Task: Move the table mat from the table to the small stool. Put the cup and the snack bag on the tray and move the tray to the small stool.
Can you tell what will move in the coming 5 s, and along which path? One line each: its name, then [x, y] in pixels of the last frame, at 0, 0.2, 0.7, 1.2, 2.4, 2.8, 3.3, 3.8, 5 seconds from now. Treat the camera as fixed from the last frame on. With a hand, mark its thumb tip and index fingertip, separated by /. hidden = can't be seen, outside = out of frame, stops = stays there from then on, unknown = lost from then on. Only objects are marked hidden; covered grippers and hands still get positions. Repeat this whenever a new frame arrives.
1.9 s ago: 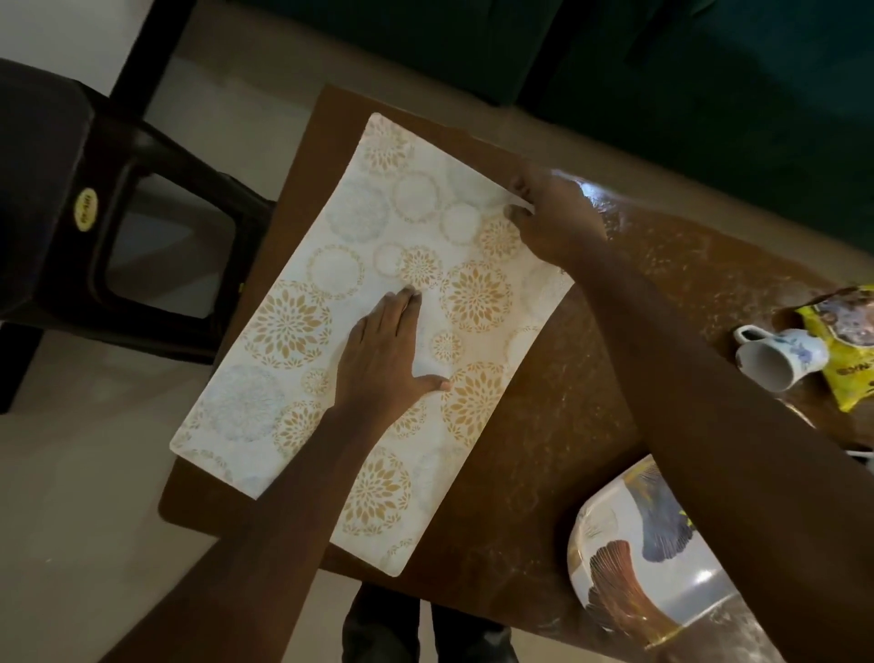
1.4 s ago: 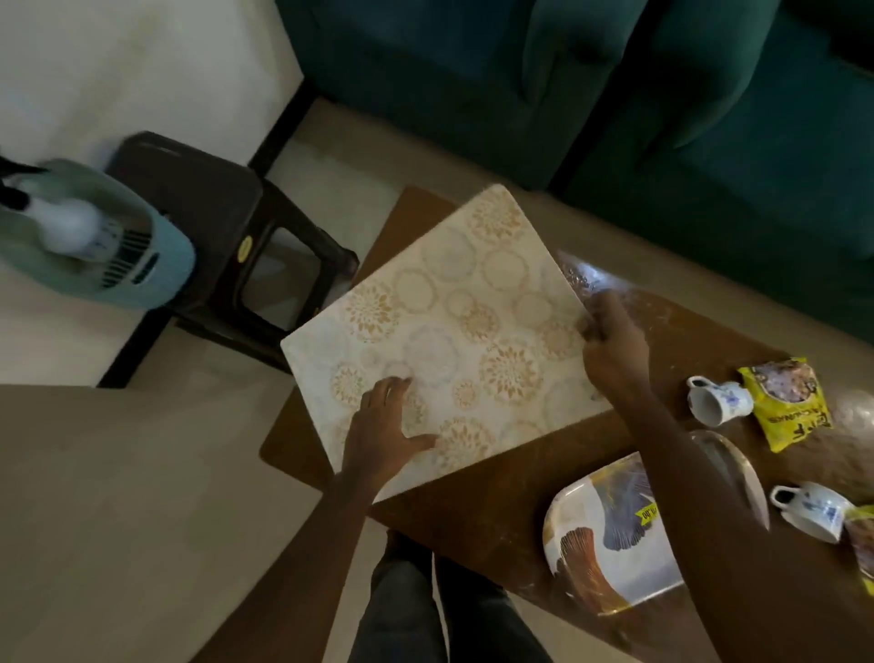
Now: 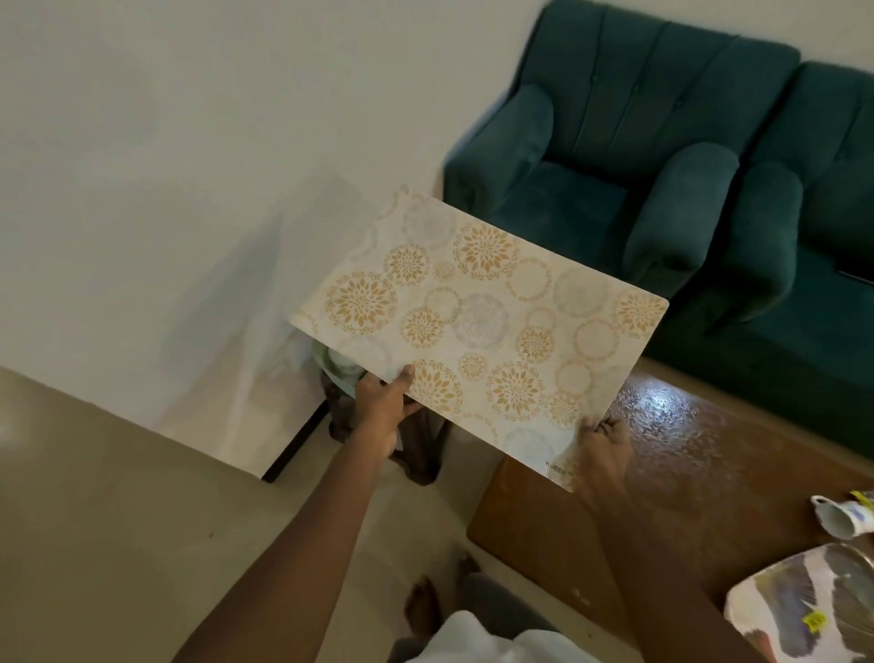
white floral table mat: [478, 328] [464, 305] [444, 274] [435, 272] [432, 336] [428, 335] [423, 320] stops
left hand: [410, 370]/[402, 362] [397, 342]/[387, 339] [384, 269]/[361, 252] [379, 259]/[379, 236] [377, 329]/[388, 300] [378, 328]/[386, 302] [389, 287]/[392, 272] [396, 271]/[396, 250] [526, 435]/[531, 388]
right hand: [584, 418]/[588, 420] [560, 386]/[566, 384] [526, 318]/[525, 315] [501, 295]/[503, 296] [481, 358]/[486, 358] [478, 351]/[493, 357] [447, 311]/[454, 302] [428, 284]/[429, 273] [586, 481]/[600, 449]

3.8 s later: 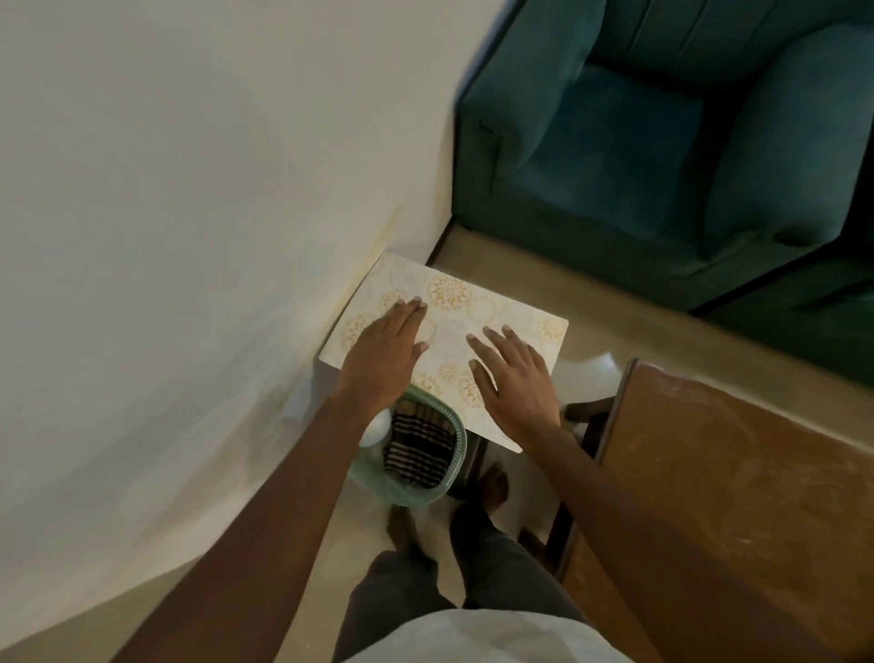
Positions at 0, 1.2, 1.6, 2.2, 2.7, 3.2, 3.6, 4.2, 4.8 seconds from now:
left hand: [423, 342]/[418, 303] outside outside outside outside outside outside outside outside
right hand: [475, 363]/[472, 335] outside outside outside outside outside outside outside outside

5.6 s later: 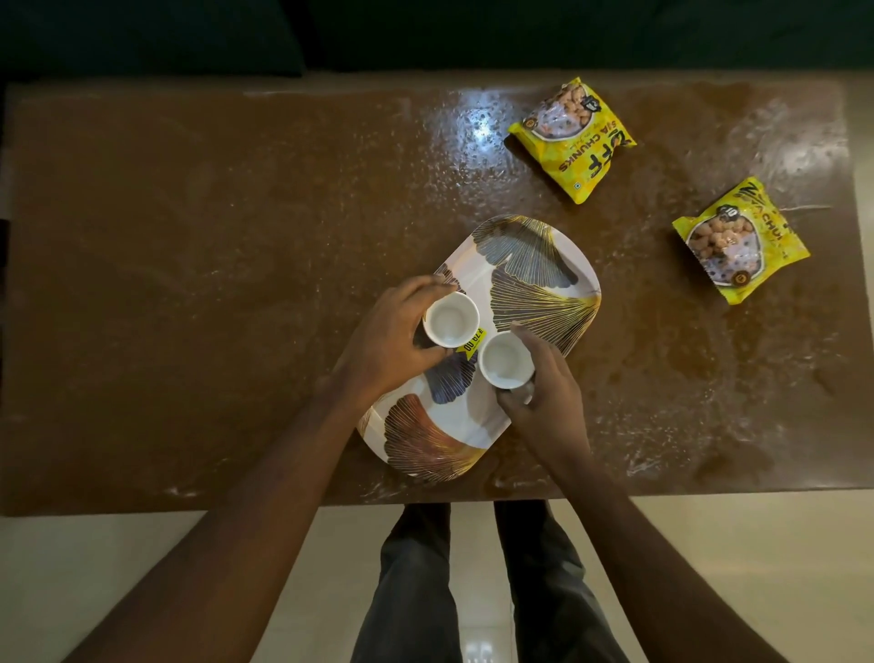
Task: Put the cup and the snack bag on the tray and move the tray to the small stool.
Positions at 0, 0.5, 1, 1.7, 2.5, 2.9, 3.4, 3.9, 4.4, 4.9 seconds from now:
white cup with blue flower: [452, 320] [447, 312] [447, 312] [447, 312] [447, 312] [447, 312] [447, 312] [447, 312] [400, 341] outside
white cup with blue flower: [507, 361] [503, 359] [503, 359] [503, 359] [503, 359] [503, 359] [503, 359] [503, 359] [474, 419] [125, 610]
yellow snack bag: [572, 138] [572, 138] [578, 133] [584, 126] [393, 406] [427, 397] [429, 394] [427, 402] [360, 460] outside
yellow snack bag: [740, 239] [740, 239] [748, 221] [667, 187] [514, 268] [506, 281] [513, 287] [524, 296] [530, 318] [229, 432]
leaf-patterned tray: [475, 347] [475, 347] [475, 347] [475, 347] [475, 347] [475, 347] [475, 347] [471, 345] [437, 381] [115, 518]
left hand: [454, 351]/[450, 285] [467, 301]/[456, 241] [587, 166]/[557, 133] [602, 132]/[566, 108] [397, 427]/[380, 390] [435, 413]/[396, 354] [468, 410]/[412, 352] [423, 410]/[336, 404] [344, 481]/[222, 456] outside
right hand: [492, 385]/[514, 332] [566, 366]/[583, 308] [687, 232]/[739, 198] [661, 211]/[666, 177] [518, 303]/[498, 256] [510, 313]/[488, 276] [511, 319]/[486, 282] [512, 296]/[513, 237] [518, 320]/[513, 243] [181, 450]/[196, 325]

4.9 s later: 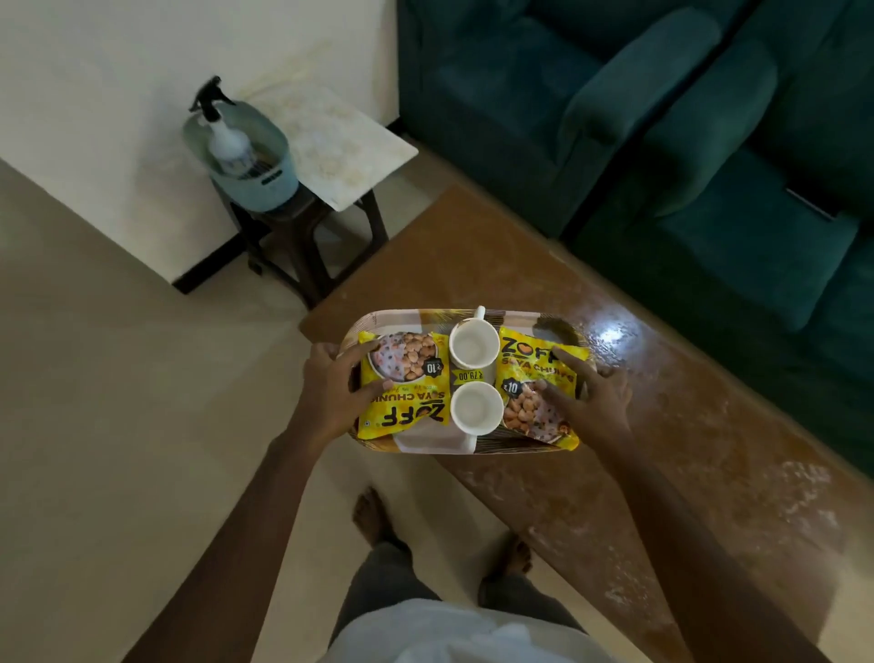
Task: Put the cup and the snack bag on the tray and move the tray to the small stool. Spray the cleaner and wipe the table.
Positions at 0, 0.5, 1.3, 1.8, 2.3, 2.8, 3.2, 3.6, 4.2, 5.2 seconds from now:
white cup with blue flower: [474, 342] [344, 241] [273, 64] outside outside outside [313, 54] [317, 113] [312, 106] [312, 106]
white cup with blue flower: [477, 409] [334, 302] [248, 107] [182, 37] [216, 9] [253, 5] [280, 72] [289, 131] [285, 122] [285, 122]
yellow snack bag: [404, 383] [266, 281] [198, 87] [150, 6] outside outside [271, 48] [279, 108] [277, 100] [277, 100]
yellow snack bag: [541, 387] [405, 288] [320, 112] [260, 62] [289, 37] [316, 34] [328, 95] [332, 153] stops
leaf-patterned tray: [467, 380] [346, 287] [277, 121] [230, 60] [264, 36] [295, 35] [312, 94] [315, 148] [321, 142] [321, 142]
left hand: [394, 389]/[372, 343] [263, 303]/[239, 234] [182, 101]/[174, 46] [133, 13]/outside outside outside [263, 61]/[277, 38] [268, 116]/[283, 98] [271, 106]/[280, 93] [206, 125]/[231, 106]
right hand: [536, 381]/[554, 350] [396, 276]/[424, 254] [323, 107]/[343, 88] [266, 53]/[295, 42] [283, 21]/[322, 29] [315, 23]/[342, 25] [322, 79]/[345, 84] [331, 146]/[351, 146] [329, 138]/[349, 140] [234, 177]/[273, 164]

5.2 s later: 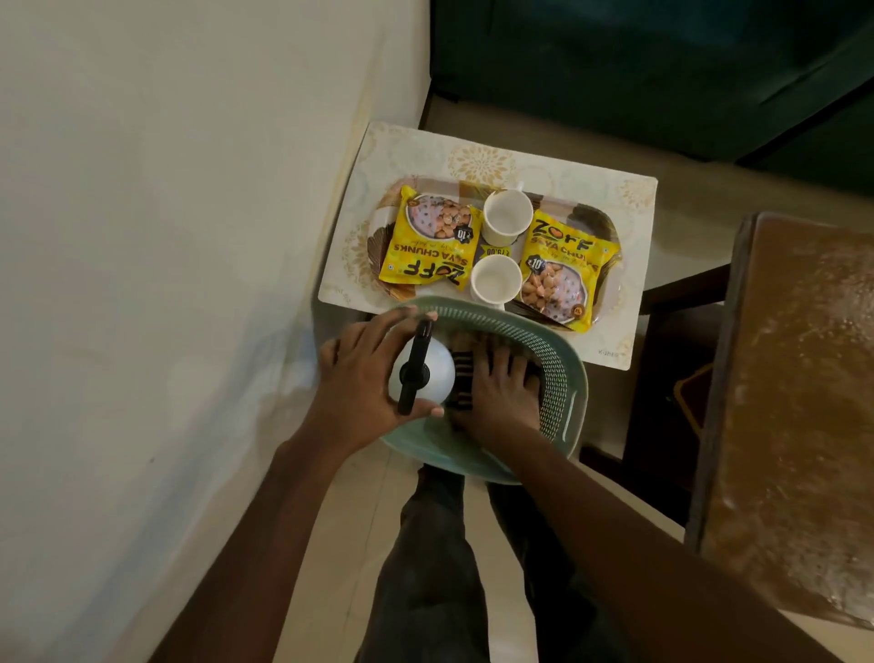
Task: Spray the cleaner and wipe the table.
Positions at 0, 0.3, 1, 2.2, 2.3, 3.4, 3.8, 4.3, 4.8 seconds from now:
white spray bottle with black trigger: [421, 372] [427, 376] [577, 424] outside outside outside outside outside outside
dark checked cloth: [485, 376] [482, 365] [730, 409] outside outside outside outside outside outside
left hand: [446, 410]/[423, 320] [458, 390]/[435, 326] [635, 387]/[591, 312] outside outside outside outside outside outside
right hand: [448, 407]/[483, 343] [481, 379]/[483, 342] [854, 402]/[782, 358] outside outside outside outside outside outside

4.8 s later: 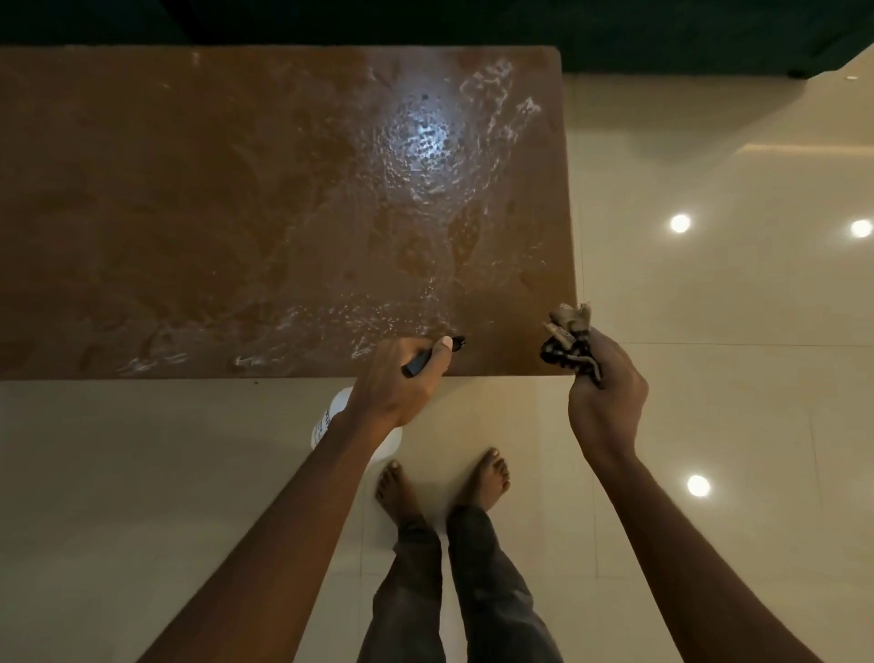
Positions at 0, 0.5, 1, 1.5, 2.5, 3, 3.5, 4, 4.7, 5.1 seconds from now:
white spray bottle with black trigger: [373, 410] [379, 370] [372, 342] [365, 309] [370, 281] [389, 256] [375, 234] [372, 204] [370, 198] [359, 156]
dark checked cloth: [569, 342] [511, 307] [532, 306] [524, 308] [523, 286] [527, 283] [535, 257] [484, 237] [498, 197] [516, 181]
left hand: [446, 337]/[431, 377] [402, 309]/[416, 329] unknown
right hand: [591, 383]/[577, 328] [461, 327]/[467, 298] [507, 307]/[521, 270] [504, 313]/[516, 275] [506, 290]/[505, 244] [504, 289]/[506, 245] [515, 252]/[527, 214] [466, 242]/[471, 202] [482, 198]/[493, 161] [497, 176]/[514, 142]

